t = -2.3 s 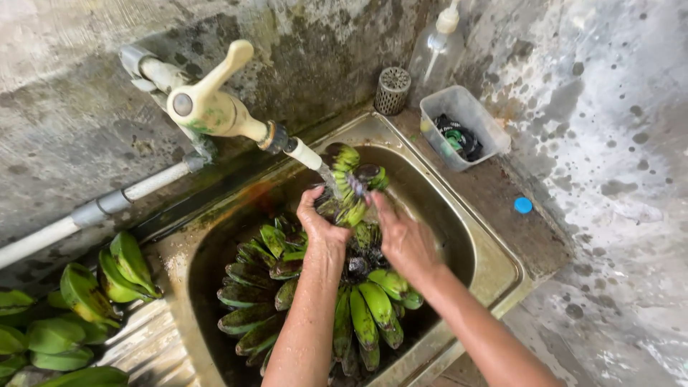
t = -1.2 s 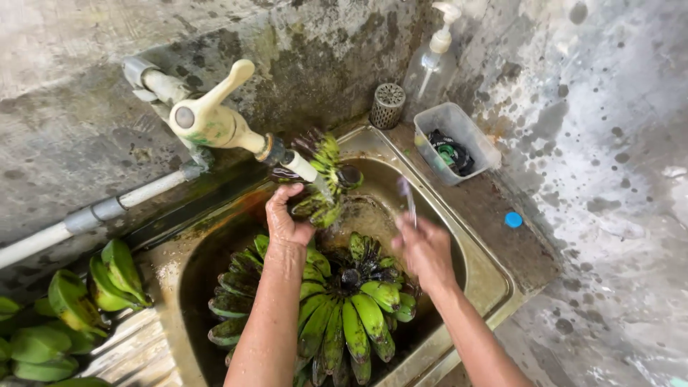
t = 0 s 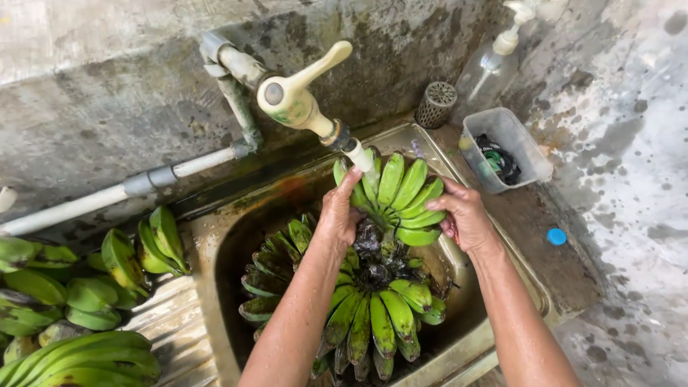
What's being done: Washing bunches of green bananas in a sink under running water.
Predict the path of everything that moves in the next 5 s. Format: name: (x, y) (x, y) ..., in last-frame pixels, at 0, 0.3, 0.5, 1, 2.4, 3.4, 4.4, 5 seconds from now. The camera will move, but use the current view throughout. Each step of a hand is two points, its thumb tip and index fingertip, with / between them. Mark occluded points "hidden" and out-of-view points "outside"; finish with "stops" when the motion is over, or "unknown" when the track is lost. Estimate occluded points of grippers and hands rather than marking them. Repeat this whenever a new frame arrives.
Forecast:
small bunch of green bananas: (393, 196) (383, 175) (387, 176) (393, 189) (389, 204) (400, 206) (398, 198) (391, 196)
toothbrush with purple bristles: (424, 167) (439, 189) (399, 209) (388, 207) (392, 221) hidden (397, 224) (390, 214)
left hand: (362, 172)/(368, 172) (363, 164)/(358, 159) (371, 164)/(364, 160) (380, 181)/(371, 176) (370, 207)/(363, 201) (402, 207)/(386, 200) (391, 201)/(375, 193) (382, 220)/(372, 201)
right hand: (429, 207)/(425, 178) (439, 218)/(433, 192) (415, 234)/(406, 204) (402, 229)/(395, 235) (419, 245)/(399, 226) (407, 243)/(407, 253) (406, 234)/(400, 226) (395, 217)/(389, 218)

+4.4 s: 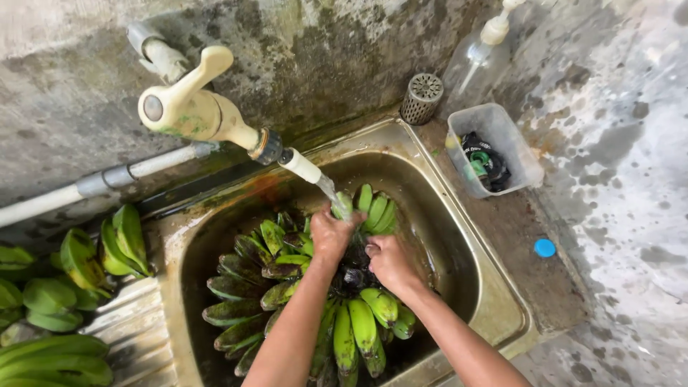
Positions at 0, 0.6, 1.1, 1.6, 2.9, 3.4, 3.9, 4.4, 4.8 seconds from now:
small bunch of green bananas: (365, 213) (360, 209) (356, 204) (374, 217) (363, 211) (373, 215) (382, 216) (385, 212) (370, 227)
toothbrush with purple bristles: (363, 241) (358, 229) (364, 222) (382, 212) hidden hidden hidden hidden (390, 208)
left hand: (357, 217)/(343, 207) (349, 235)/(339, 215) (343, 223)/(339, 206) (371, 230)/(359, 202) (353, 221)/(345, 216) (377, 217)/(364, 208) (384, 210)/(364, 192) (382, 226)/(370, 194) (374, 220)/(354, 200)
right hand: (372, 252)/(367, 243) (363, 233)/(358, 233) (387, 242)/(376, 227) (398, 249)/(393, 218) (369, 251)/(367, 253) (380, 258)/(371, 257) (389, 259)/(381, 263) (387, 246)/(384, 255) (397, 225)/(388, 233)

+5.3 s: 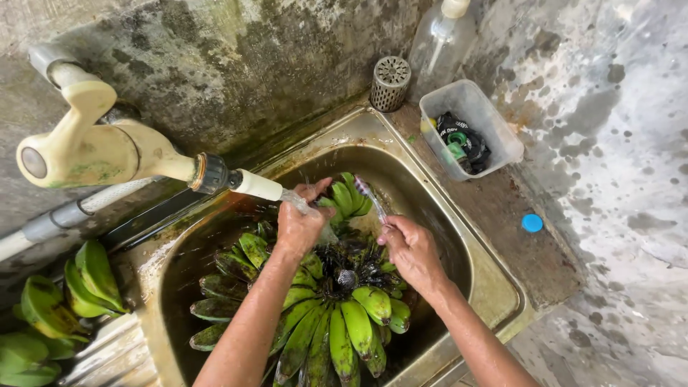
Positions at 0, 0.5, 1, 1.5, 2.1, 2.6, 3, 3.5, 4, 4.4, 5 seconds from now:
small bunch of green bananas: (342, 204) (348, 217) (361, 214) (359, 225) (374, 223) (334, 199) (353, 202) (371, 212) (346, 219) (354, 222) (356, 212)
toothbrush with purple bristles: (376, 206) (376, 218) (368, 231) (367, 236) (375, 234) (352, 189) (366, 214) (374, 235) (374, 217) (370, 215) (375, 233)
left hand: (331, 213)/(326, 191) (343, 219)/(338, 208) (344, 216)/(345, 207) (337, 224)/(339, 202) (356, 235)/(352, 214) (332, 213)/(316, 202) (347, 220)/(325, 202) (360, 241)/(352, 220) (336, 219)/(328, 186) (355, 231)/(337, 192) (349, 229)/(336, 206)
right hand: (385, 232)/(377, 229) (388, 243)/(383, 234) (389, 249)/(373, 226) (392, 258)/(376, 236) (390, 251)/(380, 227) (364, 216)/(354, 200) (389, 237)/(379, 221) (403, 264)/(389, 250) (397, 237)/(392, 216) (383, 236)/(376, 221) (396, 256)/(386, 244)

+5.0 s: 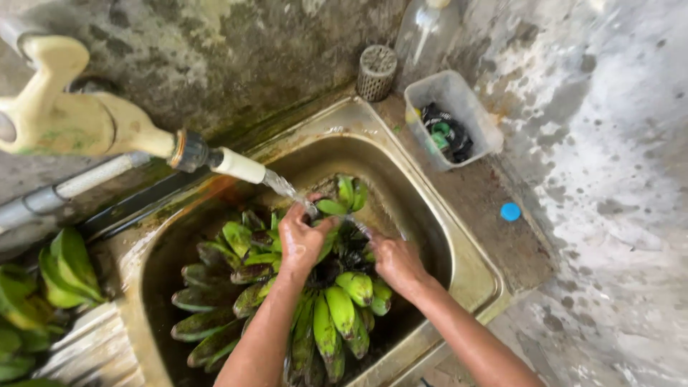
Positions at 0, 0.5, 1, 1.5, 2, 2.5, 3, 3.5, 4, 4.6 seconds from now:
small bunch of green bananas: (340, 206) (311, 217) (334, 222) (321, 230) (329, 217) (340, 224) (347, 219) (333, 213) (319, 203) (332, 209)
toothbrush with purple bristles: (360, 228) (358, 257) (356, 210) (347, 214) (357, 200) (351, 192) (361, 175) (344, 170) (328, 166) (356, 160)
left hand: (333, 224)/(320, 200) (320, 194)/(302, 201) (336, 209)/(327, 184) (311, 223)/(302, 203) (308, 234)/(294, 213) (310, 212)/(318, 201) (328, 216)/(328, 196) (322, 212)/(318, 193) (303, 216)/(299, 193) (328, 234)/(322, 211)
right hand: (380, 250)/(371, 239) (384, 271)/(369, 259) (378, 238)/(373, 217) (366, 245)/(363, 218) (369, 213)/(365, 219) (361, 190)/(363, 189) (362, 181)/(363, 184) (346, 175)/(348, 179) (340, 171)/(339, 173) (355, 169)/(356, 175)

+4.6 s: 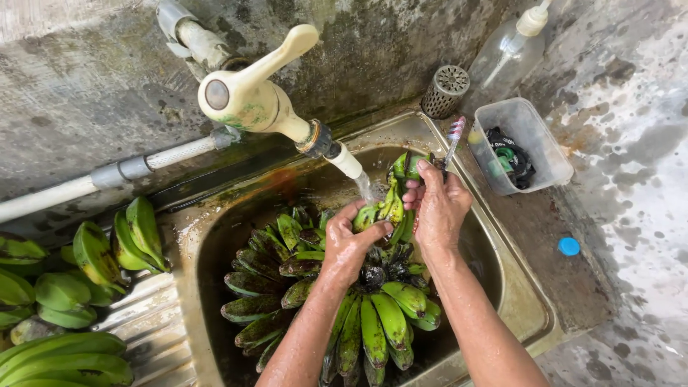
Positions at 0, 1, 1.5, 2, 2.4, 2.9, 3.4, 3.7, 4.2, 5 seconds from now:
small bunch of green bananas: (393, 202) (383, 233) (387, 222) (370, 210) (372, 204) (364, 201) (386, 200) (378, 199) (349, 203) (383, 207)
toothbrush with purple bristles: (449, 154) (382, 181) (435, 260) stops
left hand: (387, 226)/(380, 203) (363, 214)/(358, 201) (373, 234)/(361, 215) (373, 226)/(359, 211) (375, 224)/(363, 208) (353, 205)/(336, 199) (364, 204)/(355, 188) (357, 202)/(354, 184) (342, 217)/(338, 200) (339, 198)/(341, 187)
right hand: (424, 165)/(422, 171) (393, 187)/(380, 193) (427, 192)/(421, 189) (398, 213)/(400, 206) (397, 214)/(397, 221) (424, 115)/(422, 115) (400, 178)/(399, 164) (396, 159)/(401, 154) (364, 199)/(358, 186) (406, 200)/(409, 192)

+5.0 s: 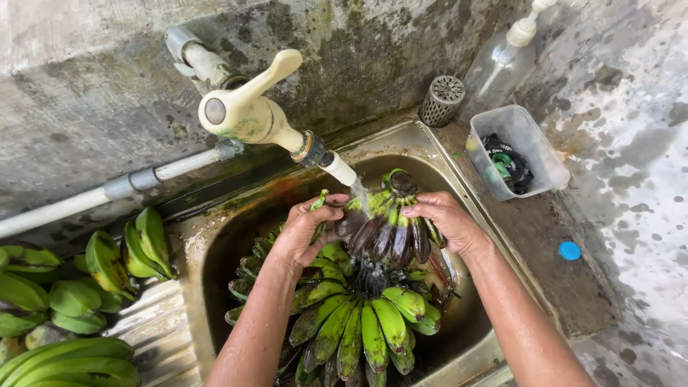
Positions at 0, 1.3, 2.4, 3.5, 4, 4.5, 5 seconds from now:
small bunch of green bananas: (385, 220) (377, 228) (185, 285) (192, 347) (115, 303) (19, 256) (72, 266)
small yellow-green banana cluster with dark marks: (109, 266) (109, 266) (109, 266) (64, 249) outside hidden hidden
left hand: (341, 212)/(344, 200) (340, 233)/(341, 198) (166, 310)/(130, 300) (165, 384)/(123, 379) (83, 350)/(20, 355) (17, 284)/outside (24, 296)/outside
right hand: (408, 213)/(412, 204) (389, 231)/(411, 194) (289, 265)/(292, 239) (74, 225)/(77, 236) (99, 232)/(111, 229) (253, 211)/(257, 208) (295, 201)/(294, 204)

